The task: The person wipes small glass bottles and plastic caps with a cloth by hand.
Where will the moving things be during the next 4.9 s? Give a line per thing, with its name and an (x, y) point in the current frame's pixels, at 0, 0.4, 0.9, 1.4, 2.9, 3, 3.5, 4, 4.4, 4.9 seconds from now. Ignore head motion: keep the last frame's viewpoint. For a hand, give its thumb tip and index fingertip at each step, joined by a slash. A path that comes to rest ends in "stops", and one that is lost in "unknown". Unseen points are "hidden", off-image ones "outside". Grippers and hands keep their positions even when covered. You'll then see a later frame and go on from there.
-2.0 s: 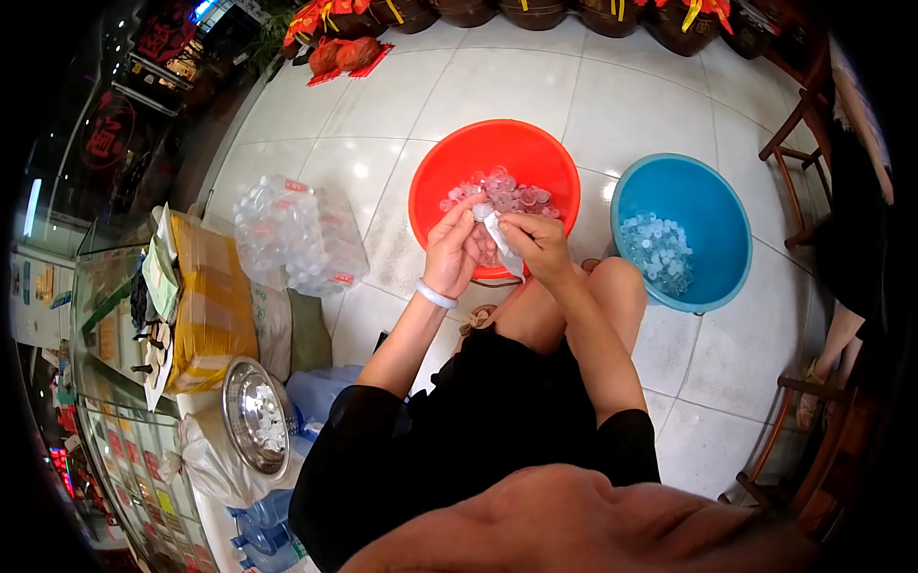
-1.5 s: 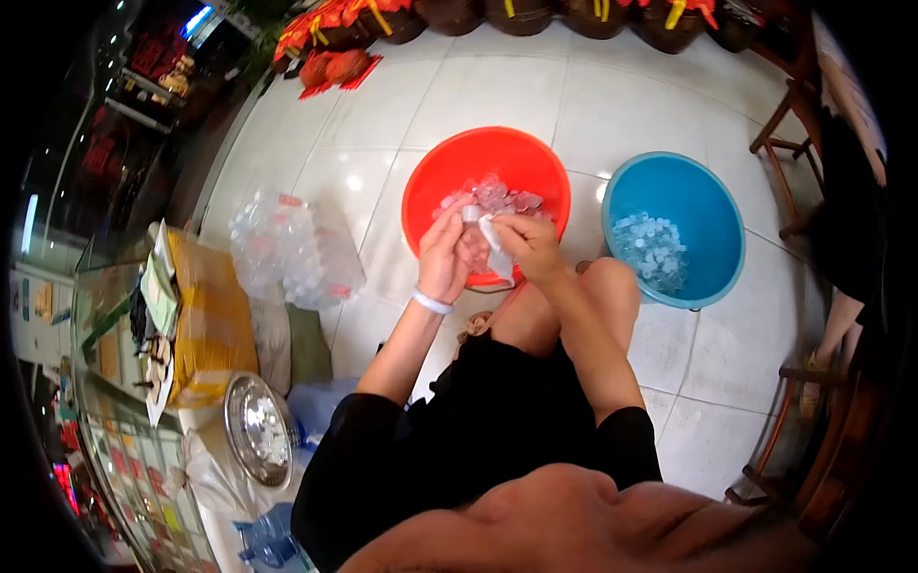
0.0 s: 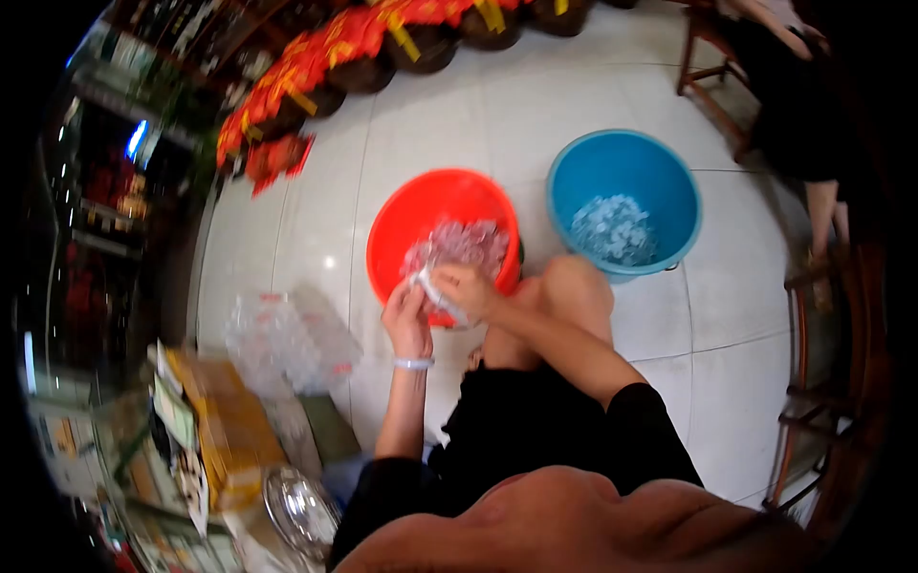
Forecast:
white cloth: (439, 297) (434, 288) (437, 275) (439, 267) (442, 290) (441, 297) (451, 296) (472, 226) (446, 263) (471, 226)
small clear stopper with white plastic cap: (417, 279) (416, 283) (402, 277) (408, 281) (414, 279) (416, 279) (416, 272) (448, 245) (613, 220) hidden
left hand: (417, 287)/(419, 276) (419, 288)/(415, 277) (395, 284)/(410, 269) (402, 286)/(417, 270) (422, 286)/(410, 268) (424, 287)/(411, 270) (423, 281)/(416, 264) (437, 248)/(448, 234) (578, 217)/(578, 205) (438, 259)/(433, 244)
right hand: (435, 277)/(431, 276) (436, 281)/(432, 278) (440, 261)/(436, 261) (443, 257)/(438, 254) (439, 276)/(435, 273) (437, 275)/(434, 273) (433, 272)/(430, 282) (453, 243)/(443, 246) (451, 238)/(441, 240) (445, 234)/(436, 236)

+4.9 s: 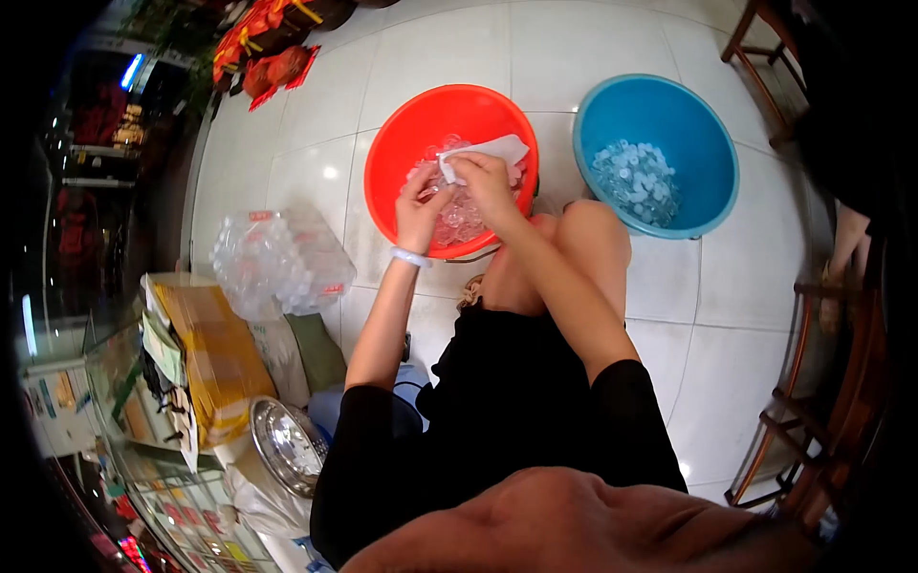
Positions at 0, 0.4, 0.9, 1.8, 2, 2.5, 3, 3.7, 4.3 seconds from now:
white cloth: (488, 153) (419, 187) (414, 172) (517, 117) (513, 122) (509, 121) (461, 152) (427, 174) (441, 195)
small clear stopper with white plastic cap: hidden hidden hidden hidden hidden hidden (426, 162) (415, 176) (416, 177)
left hand: (445, 187)/(440, 169) (388, 174)/(397, 167) (355, 169)/(368, 161) (518, 170)/(519, 162) (519, 177)/(518, 172) (512, 158)/(512, 158) (420, 164)/(434, 153) (424, 177)/(431, 175) (417, 184)/(429, 170)
right hand: (456, 160)/(445, 161) (463, 164)/(461, 163) (442, 147)/(439, 142) (522, 89)/(513, 83) (516, 99)/(507, 92) (507, 97)/(497, 90) (468, 139)/(450, 130) (441, 171)/(424, 162) (437, 169)/(421, 167)

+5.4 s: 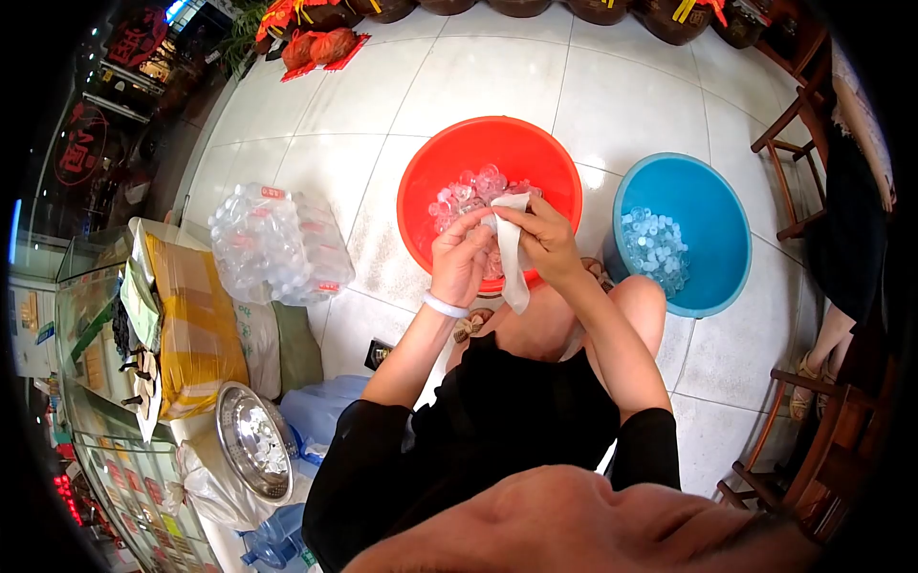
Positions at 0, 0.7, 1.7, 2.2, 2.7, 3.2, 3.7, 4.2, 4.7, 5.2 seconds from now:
white cloth: (509, 246) (499, 257) (508, 233) (518, 225) (514, 236) (502, 243) (505, 242) (522, 254) (516, 227) (635, 201)
small clear stopper with white plastic cap: (488, 221) (496, 225) (481, 220) (470, 228) (475, 228) (485, 228) (484, 230) (483, 231) hidden hidden
small clear stopper with white plastic cap: hidden hidden (467, 236) (457, 246) (477, 207) (485, 205) (497, 215) (499, 216) (448, 256) hidden
left hand: (486, 231)/(491, 212) (497, 237)/(497, 215) (472, 210)/(485, 225) (457, 218)/(478, 214) (464, 208)/(476, 197) (479, 205)/(491, 195) (468, 207)/(474, 194) (502, 227)/(509, 216) (451, 271)/(453, 254) (515, 233)/(526, 231)
right hand: (518, 228)/(501, 209) (517, 232)/(509, 214) (515, 227)/(509, 211) (537, 202)/(537, 177) (525, 212)/(525, 188) (509, 228)/(508, 200) (509, 213)/(506, 201) (512, 210)/(509, 206) (526, 192)/(518, 189) (649, 174)/(639, 167)

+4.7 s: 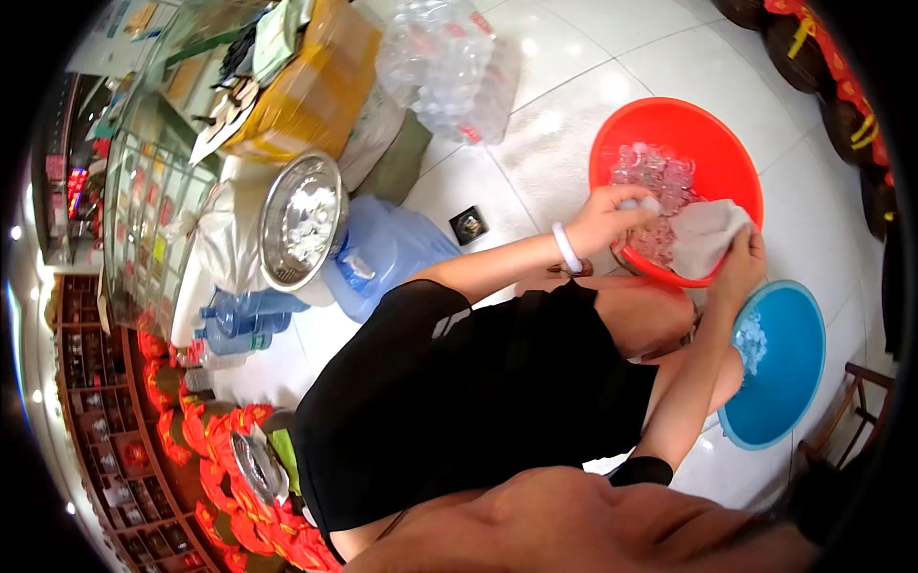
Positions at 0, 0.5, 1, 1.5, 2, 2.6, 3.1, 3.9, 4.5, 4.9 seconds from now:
white cloth: (706, 236) (794, 314) (785, 417) (790, 408) (780, 384) (766, 339) (687, 267) (781, 303) (786, 296) (777, 286)
left hand: (644, 221)/(652, 209) (704, 241)/(709, 247) (747, 333)/(746, 341) (662, 287)/(658, 284) (653, 298)/(651, 294) (620, 283)/(620, 285) (691, 264)/(694, 273) (660, 197)/(659, 202) (685, 250)/(696, 244) (684, 250)/(690, 247)
right hand: (736, 220)/(731, 212) (818, 309)/(816, 295) (796, 401)/(805, 403) (795, 386)/(799, 396) (792, 377)/(793, 372) (799, 330)/(798, 308) (712, 239)/(701, 226) (817, 318)/(811, 297) (819, 311)/(811, 296) (811, 296)/(803, 281)

